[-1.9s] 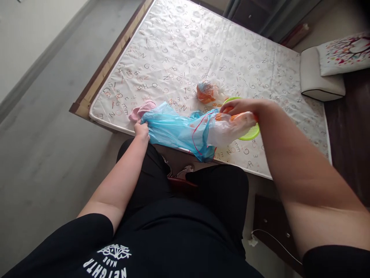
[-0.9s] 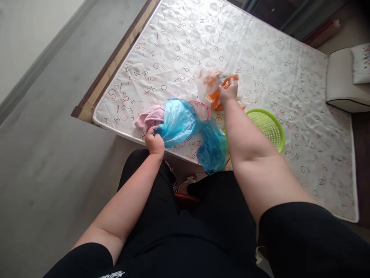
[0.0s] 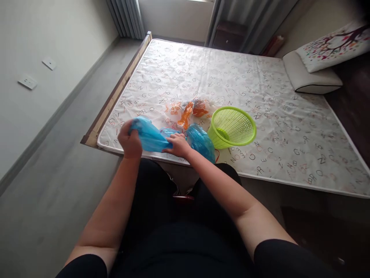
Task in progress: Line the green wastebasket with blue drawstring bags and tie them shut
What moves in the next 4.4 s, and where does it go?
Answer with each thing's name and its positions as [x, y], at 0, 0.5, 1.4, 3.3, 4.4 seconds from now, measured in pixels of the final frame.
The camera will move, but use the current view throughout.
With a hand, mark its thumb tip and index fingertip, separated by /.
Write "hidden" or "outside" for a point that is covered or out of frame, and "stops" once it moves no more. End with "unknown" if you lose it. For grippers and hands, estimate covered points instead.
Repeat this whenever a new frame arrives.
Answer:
green plastic wastebasket: [231, 128] [231, 128] [231, 128] [229, 120] [206, 127]
blue drawstring bag: [151, 136] [167, 127] [179, 120] [177, 125] [177, 125]
pink cloth: [143, 135] [143, 135] [143, 135] [212, 122] hidden
left hand: [135, 130]/[137, 121] [157, 94]/[152, 77] [185, 125]/[181, 118] [225, 135]/[222, 126] unknown
right hand: [161, 152]/[162, 141] [177, 147]/[176, 141] [185, 143]/[187, 136] [235, 141]/[251, 132] [226, 141]/[232, 127]

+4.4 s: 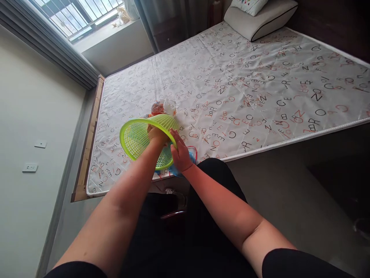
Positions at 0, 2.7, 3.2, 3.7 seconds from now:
green plastic wastebasket: [148, 141] [199, 114] [193, 117] [193, 117]
right hand: [172, 146]/[167, 131] [210, 129]/[212, 124] [196, 139]/[197, 136] unknown

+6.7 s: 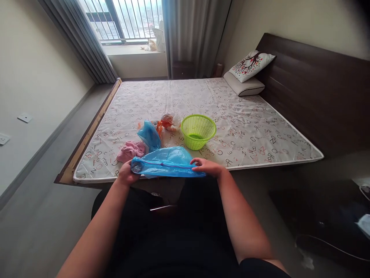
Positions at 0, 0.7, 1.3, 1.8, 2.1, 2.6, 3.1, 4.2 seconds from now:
green plastic wastebasket: [198, 131] [198, 131] [198, 131] [198, 131] [204, 132] [173, 159] [167, 155] [167, 155]
blue drawstring bag: [168, 163] [172, 169] [188, 138] [193, 123] [189, 134] [170, 161] stops
right hand: [192, 169]/[192, 165] [190, 160]/[192, 157] [224, 133]/[222, 128] [213, 133]/[214, 129] [203, 136]/[204, 138] [188, 157]/[186, 159] [190, 154]/[192, 156] [192, 151]/[196, 151]

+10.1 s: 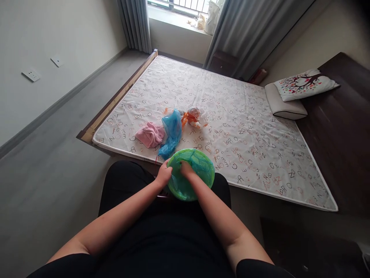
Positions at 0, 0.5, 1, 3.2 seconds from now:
left hand: [172, 169]/[174, 159] [172, 169]/[175, 159] [173, 165]/[174, 157] [176, 134]/[172, 130]

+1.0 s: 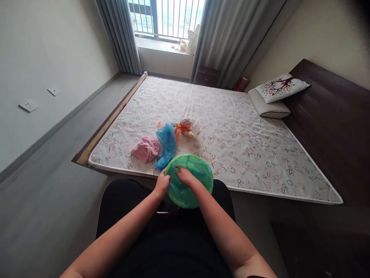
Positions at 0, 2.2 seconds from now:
left hand: [170, 177]/[171, 169] [171, 145]/[167, 142]

